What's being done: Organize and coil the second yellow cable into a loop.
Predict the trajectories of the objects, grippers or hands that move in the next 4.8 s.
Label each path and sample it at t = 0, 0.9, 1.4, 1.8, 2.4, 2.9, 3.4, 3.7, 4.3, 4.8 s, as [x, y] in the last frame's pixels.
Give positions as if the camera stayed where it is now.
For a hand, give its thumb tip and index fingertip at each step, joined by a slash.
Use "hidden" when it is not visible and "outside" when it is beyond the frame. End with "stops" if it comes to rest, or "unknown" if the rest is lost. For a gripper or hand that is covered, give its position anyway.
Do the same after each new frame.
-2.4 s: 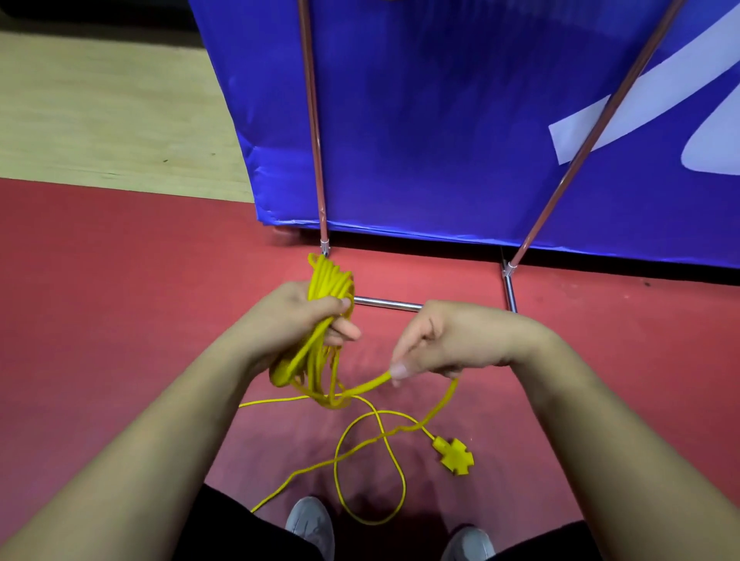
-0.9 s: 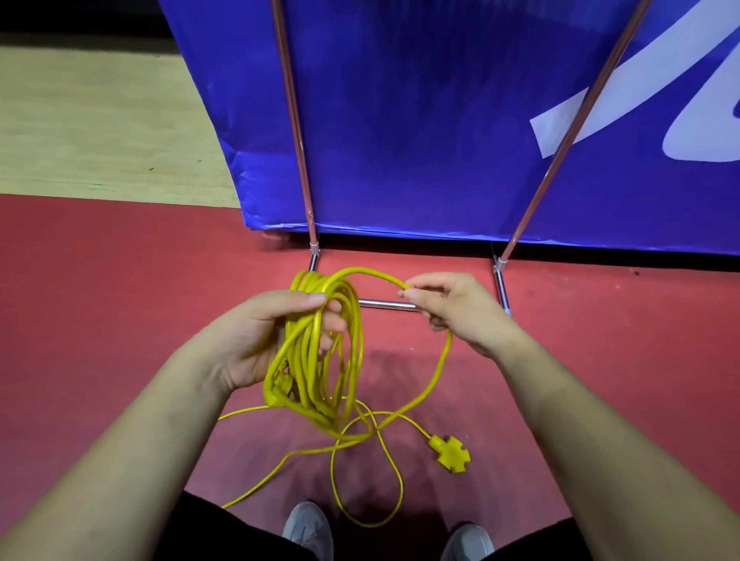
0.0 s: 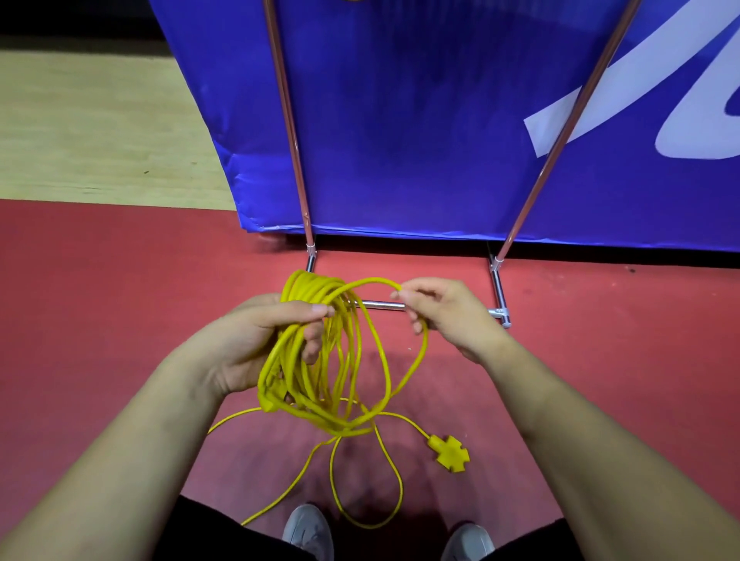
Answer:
yellow extension cable: [312, 353] [300, 325] [291, 332] [329, 340] [340, 371] [313, 352] [335, 354] [322, 351] [331, 356] [338, 356]
left hand: [329, 319]/[337, 320] [296, 274]/[302, 282] [327, 307]/[328, 311] [328, 294]/[323, 296] [365, 336]/[366, 340] [338, 326]/[339, 330] [353, 325]/[351, 332] [342, 336]/[341, 321] [350, 325]/[365, 314] [336, 326]/[348, 319]
right hand: [400, 295]/[395, 302] [417, 326]/[430, 327] [374, 381]/[393, 381] [410, 322]/[416, 328] [371, 290]/[368, 296] [403, 289]/[396, 286] [375, 307]/[374, 292] [399, 300]/[401, 298] [393, 291]/[388, 293] [390, 305]/[385, 303]

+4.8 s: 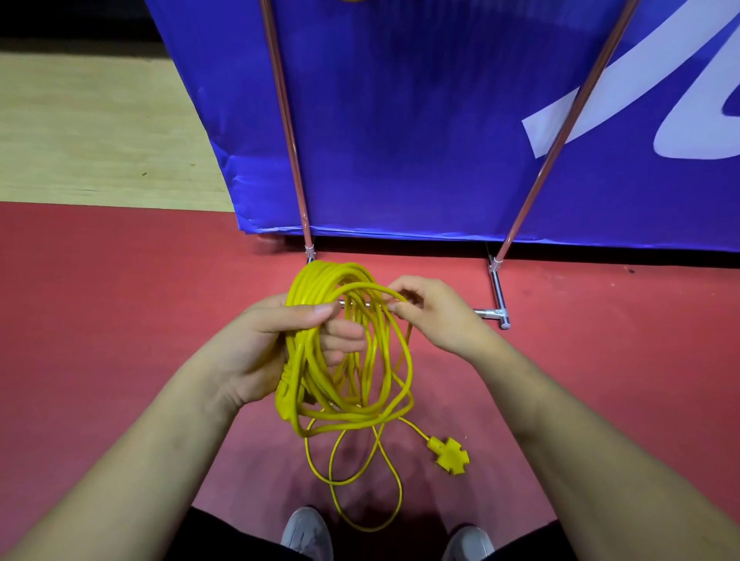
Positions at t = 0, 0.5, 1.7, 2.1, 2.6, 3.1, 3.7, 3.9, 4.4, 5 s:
yellow extension cable: [335, 359] [294, 330] [320, 381] [320, 355] [310, 354] [324, 365] [312, 368] [334, 379] [309, 298] [293, 309]
left hand: [332, 329]/[345, 322] [292, 277]/[303, 282] [342, 351]/[359, 349] [342, 330]/[355, 326] [323, 321]/[339, 321] [342, 318]/[358, 323] [323, 310]/[345, 332] [347, 331]/[357, 338] [262, 239]/[272, 243] [333, 309]/[338, 308]
right hand: [388, 307]/[383, 305] [414, 319]/[421, 320] [373, 298]/[369, 303] [362, 300]/[364, 311] [399, 287]/[397, 289] [375, 301]/[372, 304] [399, 288]/[394, 289] [370, 293]/[365, 292] [419, 338]/[427, 347] [359, 357]/[366, 361]

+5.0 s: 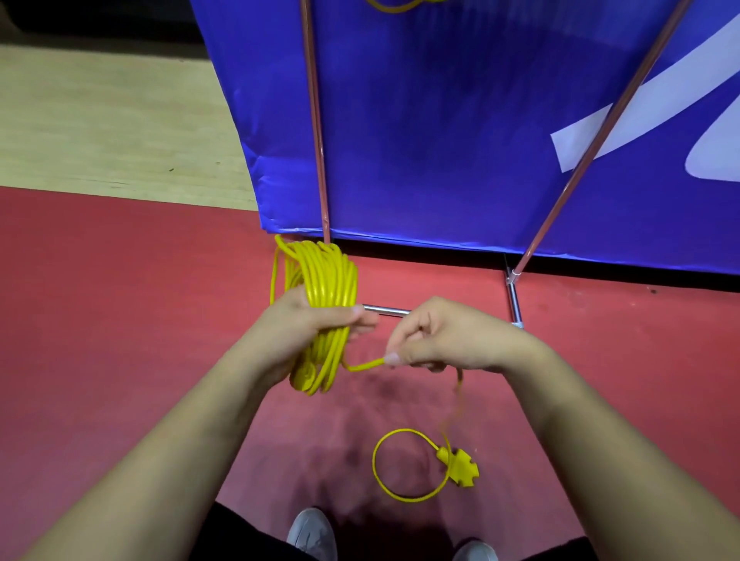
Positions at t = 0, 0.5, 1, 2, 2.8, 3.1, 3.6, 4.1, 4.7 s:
yellow extension cable: [324, 310] [338, 344] [354, 365] [305, 333] [352, 375] [339, 352] [354, 370] [326, 335] [344, 350]
left hand: [363, 313]/[366, 312] [361, 313]/[362, 311] [369, 328]/[374, 322] [308, 286]/[318, 289] [382, 343]/[384, 337] [362, 318]/[366, 321] [376, 324]/[378, 323] [326, 273]/[343, 273] [377, 342]/[385, 340]
right hand: [386, 362]/[392, 366] [427, 315]/[425, 314] [389, 300]/[388, 296] [426, 325]/[425, 327] [393, 304]/[397, 288] [432, 305]/[430, 308] [411, 308]/[412, 311] [420, 334]/[429, 335] [381, 335]/[382, 351]

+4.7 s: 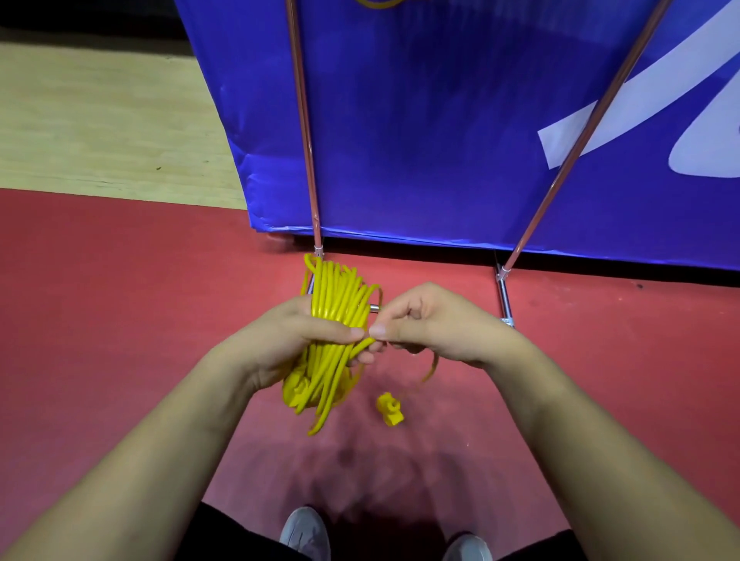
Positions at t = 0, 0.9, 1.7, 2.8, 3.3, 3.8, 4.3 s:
yellow extension cable: [331, 347] [315, 359] [311, 360] [331, 368] [351, 392] [366, 383] [353, 358]
left hand: [364, 339]/[372, 336] [328, 334]/[350, 321] [319, 309]/[326, 327] [344, 347]/[352, 343] [328, 376]/[347, 368] [345, 357]/[359, 303] [337, 327]/[356, 280]
right hand: [368, 331]/[369, 348] [396, 302]/[393, 315] [423, 308]/[417, 313] [405, 314]/[402, 318] [373, 353]/[362, 259] [403, 335]/[409, 334] [405, 344]/[398, 304]

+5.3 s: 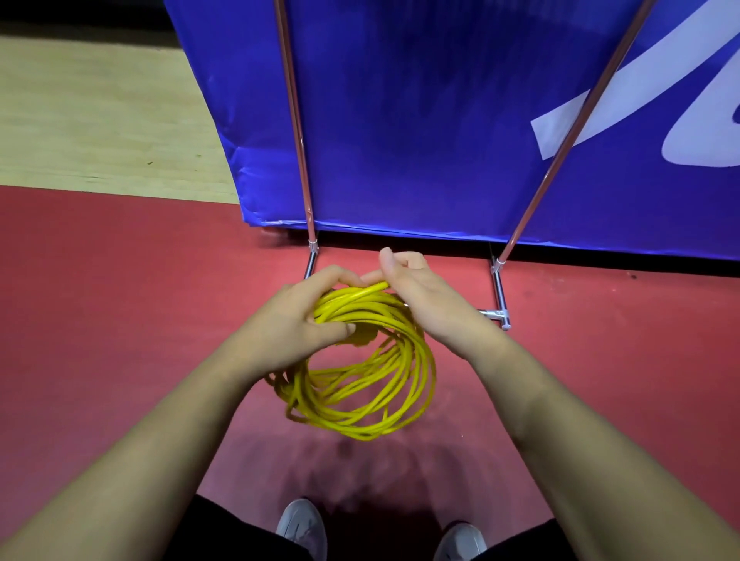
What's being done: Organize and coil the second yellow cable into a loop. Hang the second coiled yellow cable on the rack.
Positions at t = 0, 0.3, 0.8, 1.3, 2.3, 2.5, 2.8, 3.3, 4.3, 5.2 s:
yellow extension cable: [356, 364] [335, 344] [332, 341] [333, 353] [355, 384] [351, 365] [357, 370] [446, 292] hidden outside
left hand: [355, 325]/[365, 288] [337, 303]/[326, 275] [330, 300]/[320, 273] [339, 313]/[321, 279] [353, 338]/[362, 319] [350, 331]/[366, 307] [362, 327]/[373, 306] [445, 183]/[509, 98] unknown
right hand: [379, 250]/[352, 285] [362, 320]/[373, 312] [329, 336]/[361, 318] [330, 359]/[345, 331] [385, 272]/[379, 293] [353, 351]/[367, 261] [377, 332]/[372, 280] [501, 205]/[511, 197] unknown

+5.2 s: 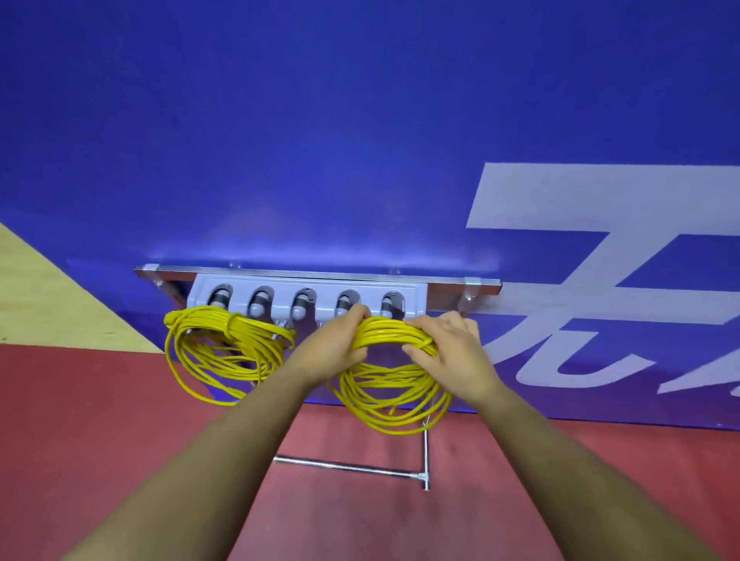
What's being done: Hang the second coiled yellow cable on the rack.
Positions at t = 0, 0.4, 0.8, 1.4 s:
yellow extension cable: [391, 372] [386, 356] stops
left hand: [365, 349]/[369, 322] [364, 336]/[384, 310] [368, 335]/[386, 308] [365, 332]/[364, 326]
right hand: [404, 345]/[403, 322] [404, 341]/[407, 320] [414, 342]/[416, 325] [418, 342]/[419, 330]

